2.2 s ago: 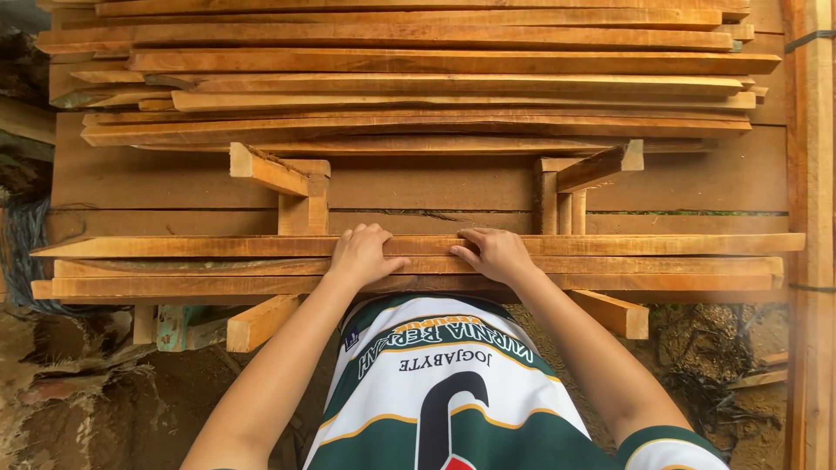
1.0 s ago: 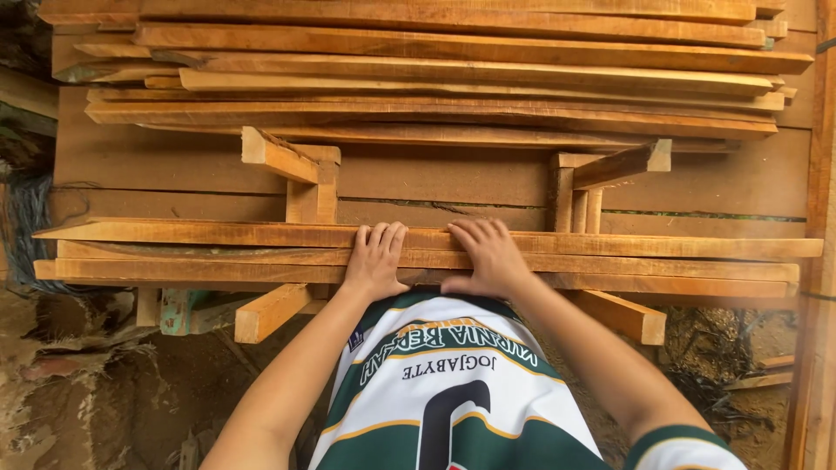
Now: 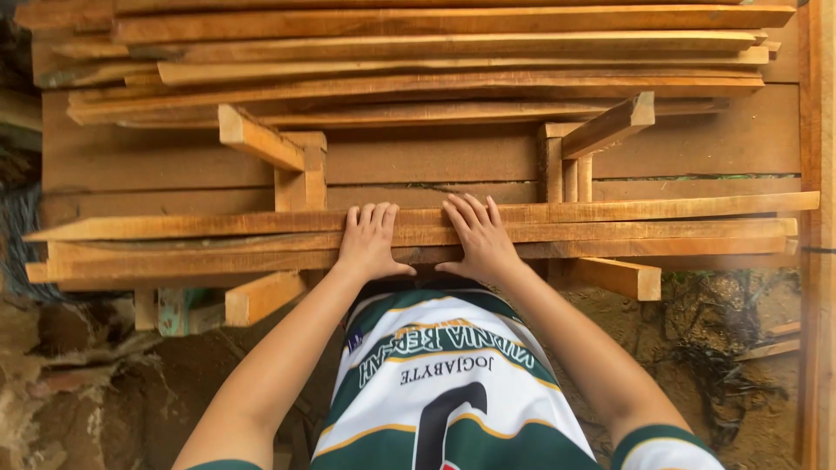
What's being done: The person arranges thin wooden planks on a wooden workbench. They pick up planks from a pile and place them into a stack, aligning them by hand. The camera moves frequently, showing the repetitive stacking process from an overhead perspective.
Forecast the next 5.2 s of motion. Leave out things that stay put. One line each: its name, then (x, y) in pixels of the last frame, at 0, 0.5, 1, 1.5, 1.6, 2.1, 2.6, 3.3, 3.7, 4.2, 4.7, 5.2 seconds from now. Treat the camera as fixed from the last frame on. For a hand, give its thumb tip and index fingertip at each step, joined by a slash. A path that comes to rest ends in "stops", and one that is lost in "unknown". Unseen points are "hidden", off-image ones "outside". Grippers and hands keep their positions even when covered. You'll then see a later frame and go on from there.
bundle of thin wooden planks: (423, 236) (440, 238) (445, 234) (416, 245) (408, 247) (387, 246) (393, 244) (418, 242) (431, 249) (435, 247) (430, 259) (427, 268)
left hand: (409, 275)/(395, 209) (511, 228)/(481, 211) (505, 240)/(482, 206) (372, 269)/(389, 283) (348, 253)/(355, 274) (321, 232)/(351, 243) (347, 242)/(347, 260) (359, 239)/(371, 253) (382, 259)/(385, 291) (468, 288)/(476, 208) (463, 287)/(479, 223) (364, 302)/(366, 313)
right hand: (442, 271)/(446, 203) (541, 211)/(508, 229) (553, 207)/(516, 226) (398, 240)/(408, 211) (368, 244)/(386, 218) (342, 239)/(371, 235) (338, 240)/(363, 220) (477, 227)/(469, 224) (483, 275)/(496, 217) (534, 257)/(513, 272) (552, 238)/(528, 255) (528, 270)/(507, 270)

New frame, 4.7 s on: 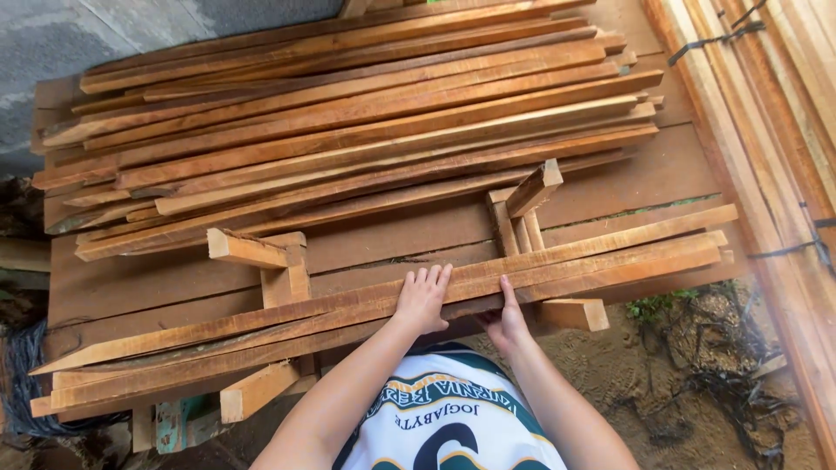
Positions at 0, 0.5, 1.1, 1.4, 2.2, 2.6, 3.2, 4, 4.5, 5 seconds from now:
bundle of thin wooden planks: (408, 304) (406, 313) (395, 293) (387, 269) (381, 276) (380, 272) (411, 267) (425, 265) (437, 262) (454, 256)
left hand: (443, 327)/(446, 266) (351, 354)/(357, 368) (343, 304)/(335, 318) (333, 279)/(322, 301) (359, 338)/(328, 290) (355, 330)/(327, 284) (441, 286)/(410, 257) (504, 257)/(458, 232) (595, 243)/(561, 222) (644, 244)/(622, 185)
right hand: (504, 264)/(496, 288) (492, 297)/(480, 305) (473, 265)/(470, 286) (461, 235)/(460, 265) (433, 301)/(460, 249) (430, 302)/(458, 244) (533, 228)/(550, 205) (611, 241)/(621, 209) (681, 217)/(685, 209) (687, 188)/(692, 187)

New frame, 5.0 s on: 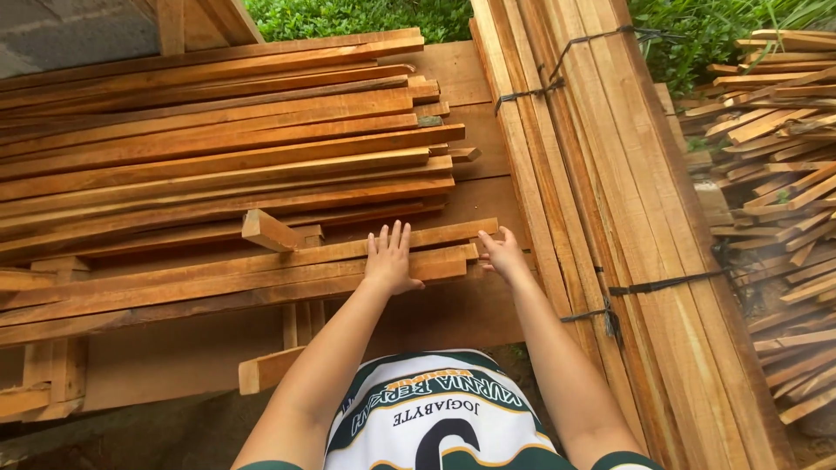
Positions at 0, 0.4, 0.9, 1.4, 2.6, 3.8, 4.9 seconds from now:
bundle of thin wooden planks: (196, 290) (193, 286) (206, 272) (185, 285) (195, 267) (192, 267) (189, 276)
left hand: (422, 287)/(406, 227) (416, 285)/(403, 230) (391, 293)/(381, 232) (397, 291)/(394, 231) (386, 284)/(386, 226) (400, 282)/(404, 227) (401, 287)/(402, 231)
right hand: (481, 232)/(504, 230) (472, 234)/(498, 229) (439, 242)/(448, 237) (445, 249)/(462, 237) (448, 227)/(449, 238) (468, 229)/(464, 232) (484, 220)/(474, 231)

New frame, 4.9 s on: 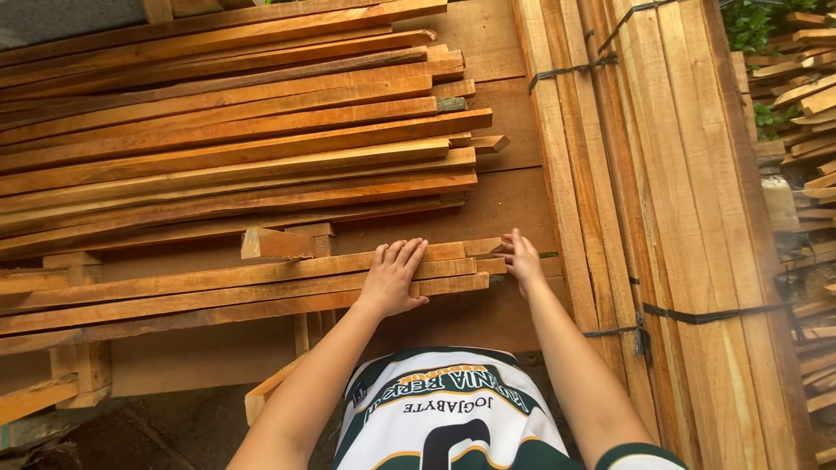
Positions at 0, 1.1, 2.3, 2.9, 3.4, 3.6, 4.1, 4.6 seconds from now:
left hand: (422, 303)/(424, 243) (446, 283)/(431, 236) (448, 309)/(435, 236) (445, 281)/(433, 243) (444, 302)/(442, 247) (442, 302)/(441, 246) (447, 303)/(436, 233) (414, 305)/(402, 234)
right hand: (517, 226)/(505, 233) (489, 233)/(486, 242) (463, 246)/(469, 249) (471, 257)/(477, 250) (460, 254)/(469, 256) (459, 256)/(470, 255) (448, 240)/(467, 257) (464, 237)/(480, 255)

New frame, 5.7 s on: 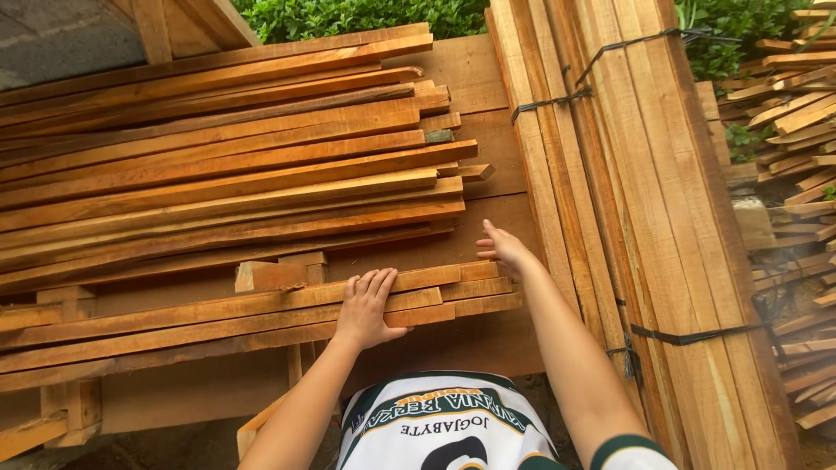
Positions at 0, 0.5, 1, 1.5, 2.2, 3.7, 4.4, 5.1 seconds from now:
bundle of thin wooden planks: (199, 326) (204, 326) (200, 324) (203, 324) (202, 322) (203, 327) (205, 326) (220, 314)
left hand: (402, 333)/(395, 271) (408, 332)/(400, 269) (406, 330)/(399, 267) (400, 331)/(398, 267) (411, 281)/(400, 267) (409, 326)/(410, 291) (439, 324)/(440, 288) (489, 315)/(501, 291)
right hand: (487, 219)/(487, 232) (509, 215)/(501, 238) (502, 224)/(478, 247) (512, 236)/(486, 251) (489, 254)/(476, 250) (496, 245)/(481, 252) (495, 252)/(478, 253) (504, 239)/(481, 248)

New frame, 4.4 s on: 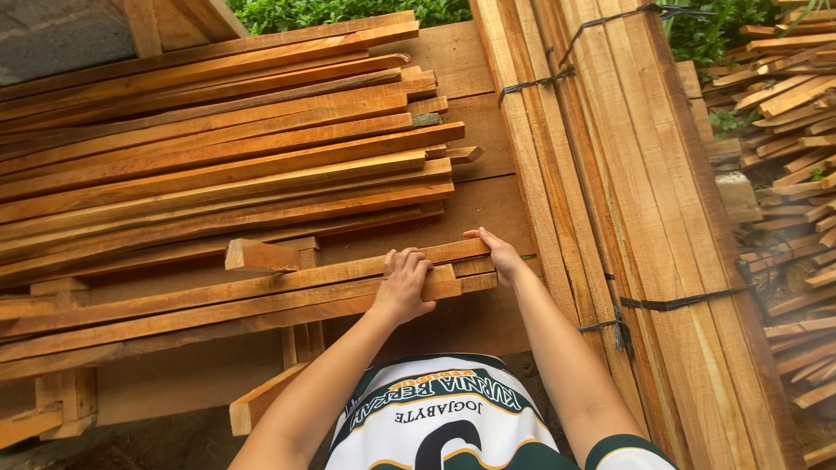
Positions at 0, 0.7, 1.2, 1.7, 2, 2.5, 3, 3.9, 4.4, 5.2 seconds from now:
bundle of thin wooden planks: (195, 309) (209, 298) (203, 301) (205, 308) (197, 318) stops
left hand: (429, 304)/(428, 268) (477, 294)/(488, 268) (424, 307)/(405, 248) (396, 309)/(387, 248) (399, 321)/(388, 254) (395, 319)/(387, 255) (391, 315)/(389, 253) stops
right hand: (479, 228)/(463, 232) (488, 218)/(467, 230) (490, 242)/(499, 246) (430, 295)/(432, 256) (430, 304)/(423, 269) (443, 301)/(437, 266) (478, 209)/(468, 232) (538, 207)/(530, 220) (500, 226)/(492, 241) (483, 226)/(466, 228)

